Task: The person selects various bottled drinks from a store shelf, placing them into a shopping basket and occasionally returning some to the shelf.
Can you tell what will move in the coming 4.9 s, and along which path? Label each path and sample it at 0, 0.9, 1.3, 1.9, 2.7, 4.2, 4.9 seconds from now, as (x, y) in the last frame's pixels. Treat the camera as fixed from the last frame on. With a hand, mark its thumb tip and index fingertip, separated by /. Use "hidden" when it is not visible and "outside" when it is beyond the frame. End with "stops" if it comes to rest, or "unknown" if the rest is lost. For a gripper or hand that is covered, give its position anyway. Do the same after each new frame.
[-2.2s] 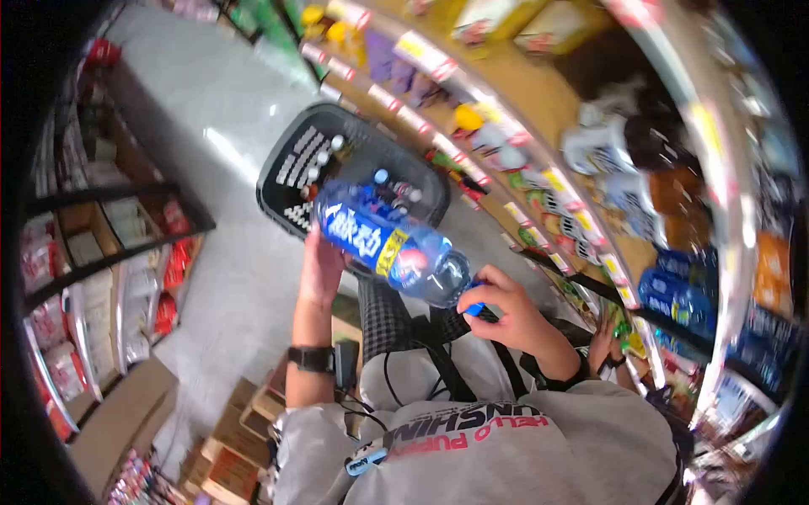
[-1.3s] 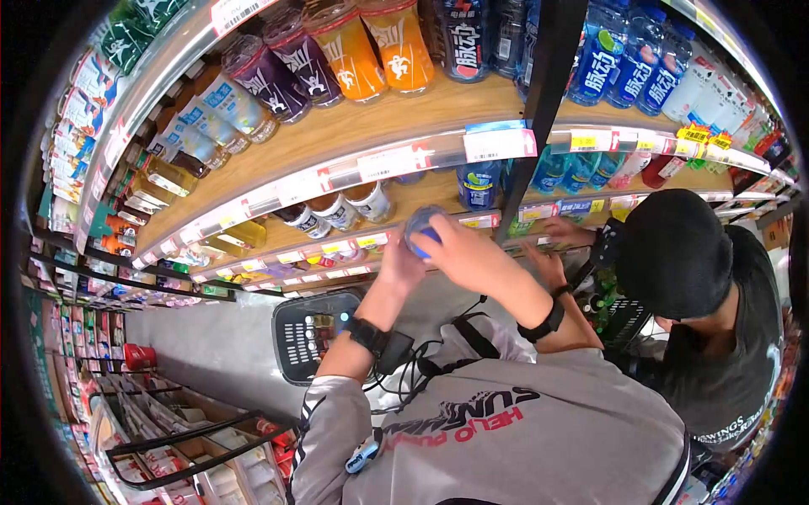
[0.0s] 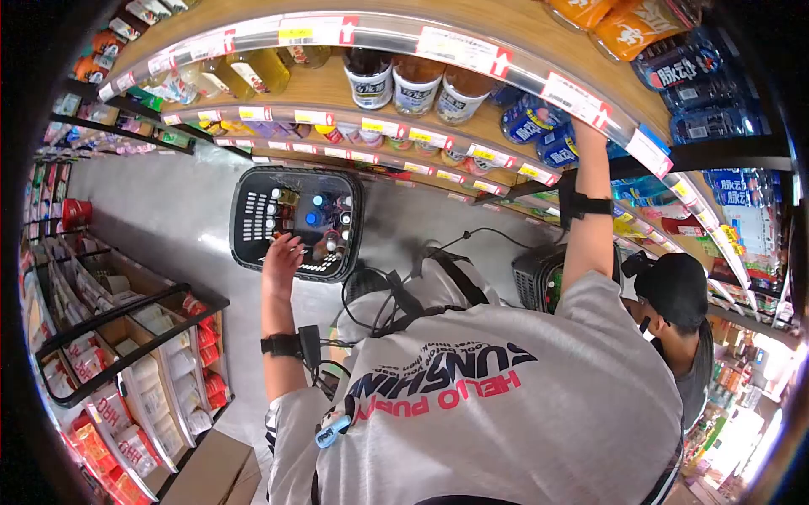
large blue Mizone bottle with blue cap: (316, 212) (316, 212) (310, 217) (278, 230) (366, 233) (512, 137) (499, 116)
left hand: (278, 241)/(288, 234) (311, 251)/(312, 250) (298, 246)/(303, 243) (258, 232)/(273, 224) (222, 241)/(254, 201) (501, 147)/(523, 159) (493, 125)/(516, 140)
right hand: (566, 95)/(571, 90) (324, 216)/(322, 221) (305, 215)/(313, 213) (255, 238)/(256, 225) (453, 293)/(491, 231) (546, 184)/(544, 153) (534, 127)/(537, 100)

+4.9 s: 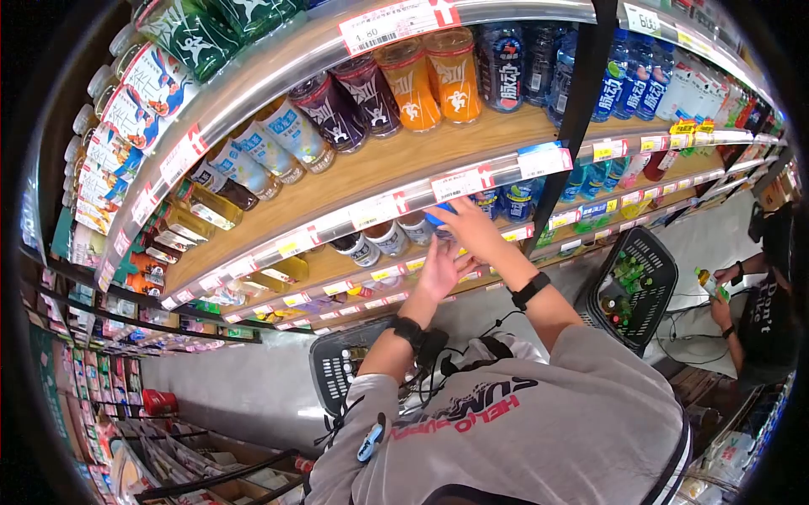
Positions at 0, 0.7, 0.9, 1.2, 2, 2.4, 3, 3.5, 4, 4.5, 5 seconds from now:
dark blue Mizone bottle with light blue cap: (383, 347) (383, 347) (383, 347) (383, 347) (383, 347) (383, 347) (383, 347) (383, 347) (372, 353) (323, 390) (373, 376)
left hand: (436, 235)/(462, 231) (417, 277)/(430, 265) (411, 278)/(426, 268) (462, 235)/(467, 226) (457, 259)/(461, 251) (359, 346)/(358, 339) (379, 408)/(382, 406) (378, 374)/(384, 372) (368, 378)/(372, 374) (312, 394)/(325, 386) (380, 418)/(378, 382)
right hand: (449, 222)/(436, 206) (454, 202)/(459, 192) (479, 173)/(483, 164) (470, 161)/(474, 148) (483, 185)/(486, 174) (490, 326)/(485, 313) (427, 357)/(428, 353) (386, 358)/(390, 350) (377, 356)/(374, 351) (334, 394)/(320, 390) (378, 361)/(356, 324)

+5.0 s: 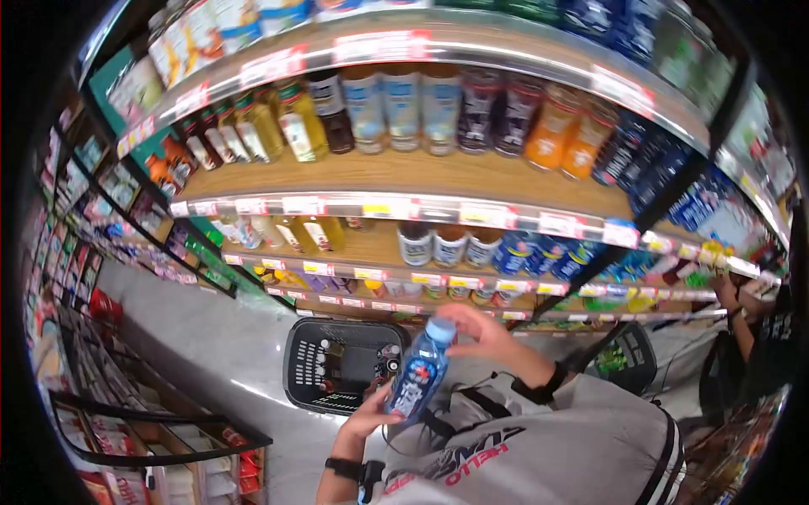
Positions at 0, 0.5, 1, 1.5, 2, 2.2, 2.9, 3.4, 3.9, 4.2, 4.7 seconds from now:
dark blue Mizone bottle with light blue cap: (421, 371) (569, 287) (647, 203) (643, 168) stops
purple Scream drink bottle: (379, 378) (379, 378) (379, 378) (379, 378) (379, 378) (379, 378) (379, 378) (375, 378) (379, 378) (372, 372) (342, 370)
left hand: (402, 419)/(404, 381) (563, 354)/(548, 301) (607, 275)/(606, 229) (517, 312)/(513, 292) (453, 330)/(452, 315) (388, 341)/(392, 330) (331, 387)/(338, 387) (352, 391)/(354, 391) (344, 389)/(348, 387) (346, 390)/(349, 389) (336, 387)/(345, 390)
right hand: (448, 355)/(438, 311) (567, 342)/(576, 288) (633, 217)/(660, 191) (626, 184)/(652, 176) (622, 216)/(645, 200) (497, 304)/(493, 291) (381, 390)/(381, 391) (371, 398)/(372, 396) (373, 397)/(375, 395) (368, 388)/(369, 384) (351, 389)/(341, 377)

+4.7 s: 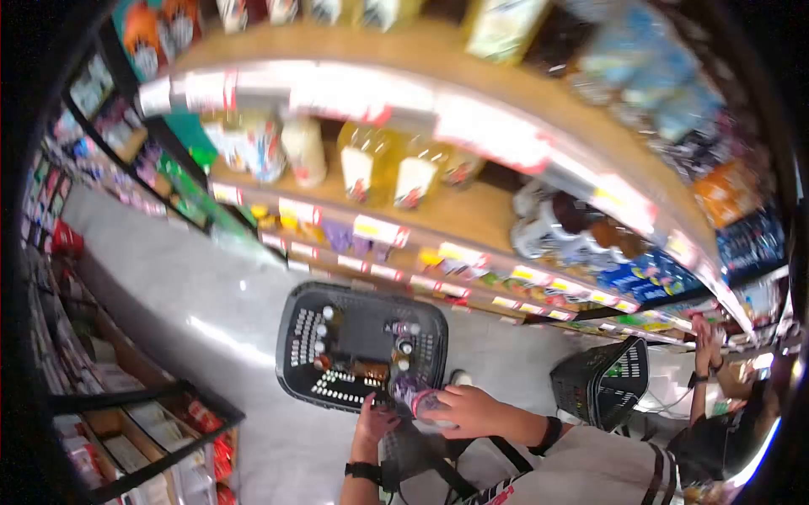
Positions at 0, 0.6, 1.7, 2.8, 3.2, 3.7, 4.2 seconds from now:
purple Scream drink bottle: (417, 396) (679, 349) (719, 166) stops
left hand: (371, 395)/(377, 394) (666, 439)/(651, 380) (656, 365)/(646, 330) unknown
right hand: (444, 431)/(429, 415) (750, 344)/(739, 316) (737, 205)/(745, 180) unknown

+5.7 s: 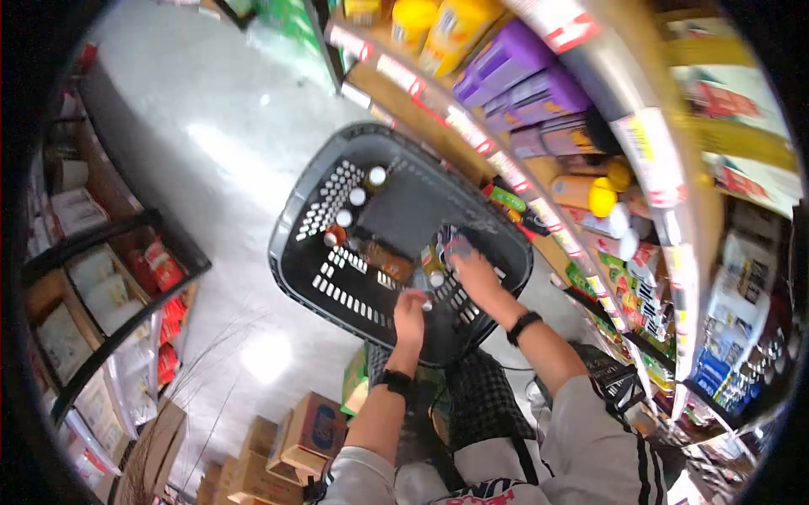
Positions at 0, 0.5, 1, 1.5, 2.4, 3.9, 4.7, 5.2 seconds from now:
purple Scream drink bottle: (455, 246) outside hidden hidden hidden hidden hidden hidden
orange Scream drink bottle: (384, 259) (384, 259) (384, 259) (384, 259) (384, 259) (384, 259) (383, 258) (382, 278)
left hand: (417, 297)/(421, 293) (529, 467)/(523, 444) unknown
right hand: (460, 274)/(454, 261) outside unknown

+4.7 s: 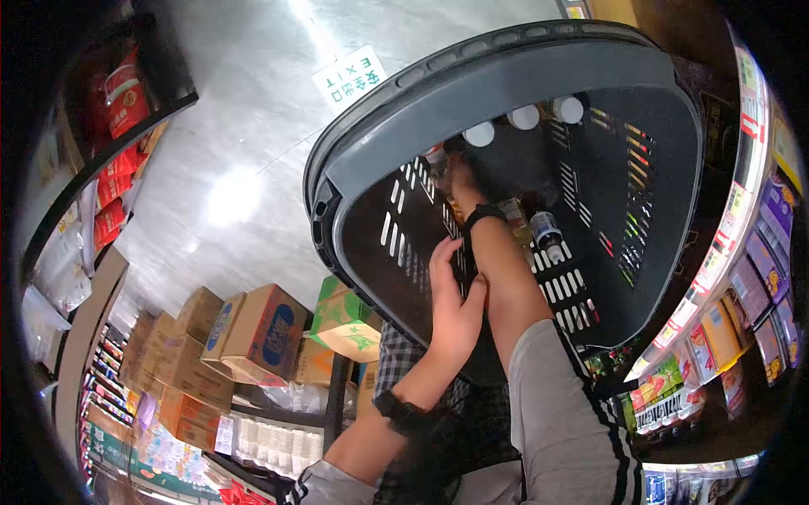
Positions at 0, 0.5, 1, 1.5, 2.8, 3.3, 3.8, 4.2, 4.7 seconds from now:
orange Scream drink bottle: (453, 183) (561, 363) hidden outside outside outside outside hidden hidden
left hand: (478, 279)/(458, 245) (486, 353)/(462, 305) unknown
right hand: (434, 176)/(452, 156) (508, 331)/(540, 290) unknown

